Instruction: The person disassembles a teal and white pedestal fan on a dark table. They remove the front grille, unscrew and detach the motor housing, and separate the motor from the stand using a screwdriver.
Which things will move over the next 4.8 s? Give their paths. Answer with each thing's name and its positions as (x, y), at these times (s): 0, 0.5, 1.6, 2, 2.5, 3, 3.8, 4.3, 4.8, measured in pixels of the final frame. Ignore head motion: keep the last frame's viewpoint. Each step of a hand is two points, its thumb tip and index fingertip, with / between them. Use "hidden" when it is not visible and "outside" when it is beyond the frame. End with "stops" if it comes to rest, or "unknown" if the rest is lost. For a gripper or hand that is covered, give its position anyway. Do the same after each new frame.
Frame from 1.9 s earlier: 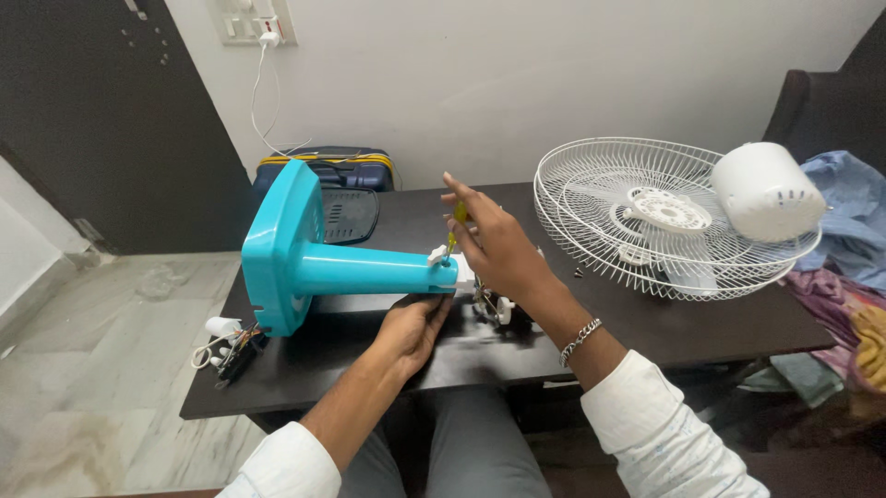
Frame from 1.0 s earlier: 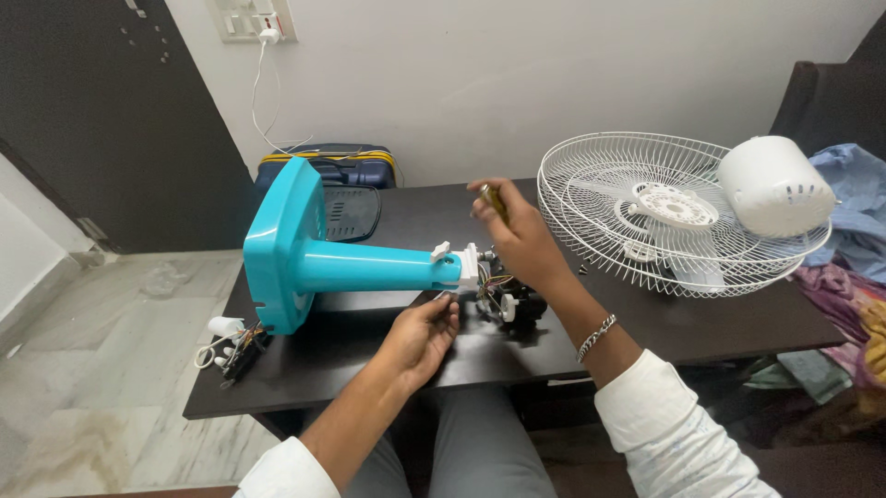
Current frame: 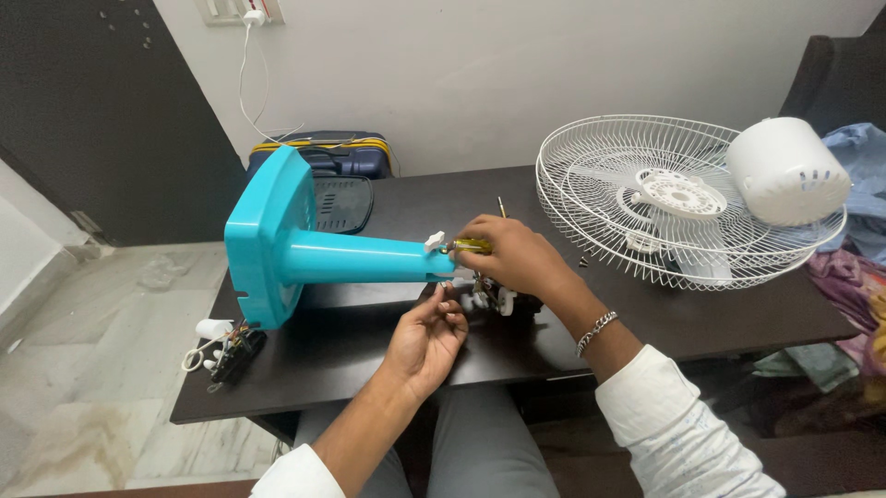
yellow-handled screwdriver: (476, 246) (471, 235) (459, 230) (462, 220) (475, 283) (509, 304) (431, 308) (430, 311) (428, 322)
long metal bolt: (444, 249) hidden hidden hidden hidden (470, 303) hidden hidden hidden
left hand: (437, 286)/(445, 284) (440, 291)/(445, 290) (438, 290)/(444, 285) (453, 296)/(462, 293) (462, 300)/(470, 292) (455, 303)/(460, 292) (405, 292)/(403, 281) (399, 289)/(404, 279) (398, 300)/(394, 277)
right hand: (454, 255)/(460, 243) (441, 249)/(451, 239) (447, 245)/(450, 227) (449, 237)/(449, 219) (464, 302)/(460, 275) (479, 316)/(476, 303) (420, 308)/(421, 289) (412, 305)/(417, 291) (414, 319)/(410, 300)

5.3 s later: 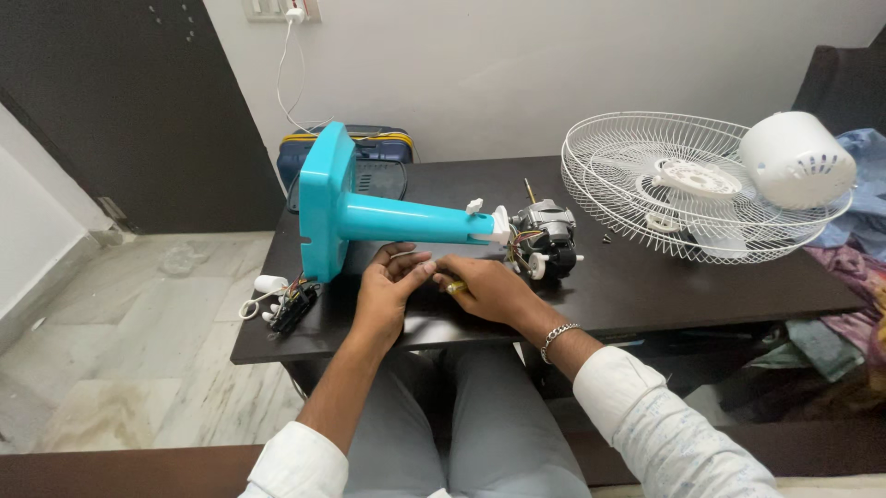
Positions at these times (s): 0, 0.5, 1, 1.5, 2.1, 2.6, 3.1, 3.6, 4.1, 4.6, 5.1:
yellow-handled screwdriver: (457, 288) (457, 284) (458, 290) (461, 290) (458, 291) (462, 285) (462, 284) (463, 289) (462, 290) (516, 280) (652, 262)
long metal bolt: hidden hidden hidden hidden (430, 271) (430, 269) (427, 271) (433, 276) (433, 274) (478, 251) (618, 248)
left hand: (427, 268)/(414, 249) (427, 266)/(417, 254) (433, 268)/(422, 260) (430, 274)/(420, 263) (434, 279)/(418, 253) (425, 278)/(408, 250) (426, 277)/(409, 251) (420, 268)/(418, 257) (424, 277)/(411, 250) (412, 264)/(408, 253) (410, 261)/(408, 255)
right hand: (439, 283)/(440, 269) (439, 280)/(439, 268) (441, 283)/(440, 269) (442, 285)/(440, 270) (442, 287)/(439, 269) (443, 279)/(441, 266) (451, 283)/(443, 267) (451, 289)/(451, 279) (450, 288)/(450, 279) (485, 260)/(487, 244) (631, 256)/(630, 244)

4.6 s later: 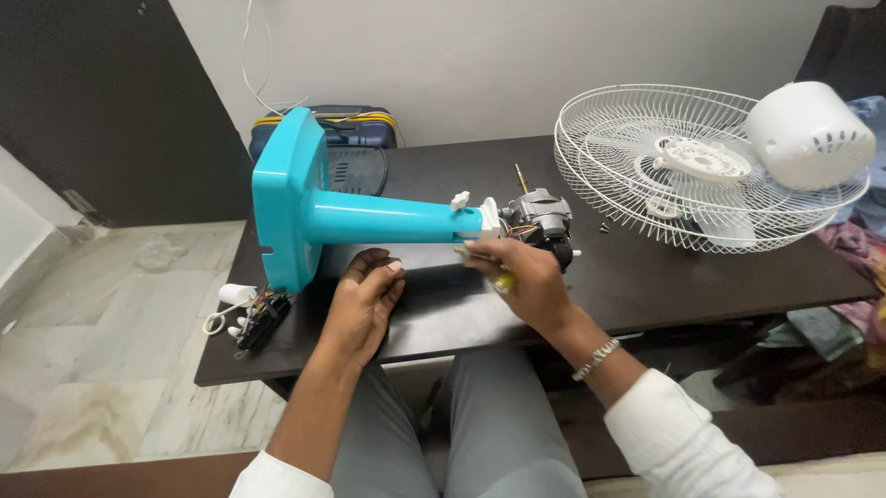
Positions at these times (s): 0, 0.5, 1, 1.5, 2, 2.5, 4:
yellow-handled screwdriver: (505, 282) (651, 253) (622, 239) (602, 238) (602, 236) (592, 228) (516, 213)
long metal bolt: (462, 252) (614, 239) (604, 234) hidden hidden hidden hidden
left hand: (392, 267)/(388, 254) (389, 264)/(387, 256) (390, 264)/(389, 257) (391, 264)/(389, 258) (391, 264)/(389, 258) (393, 266)/(391, 260) (429, 215)/(440, 219)
right hand: (470, 261)/(472, 244) (628, 248)/(627, 234) (623, 241)/(616, 226) (612, 233)/(600, 228) (613, 232)/(605, 230) (599, 225)/(593, 217) (489, 209)/(495, 198)

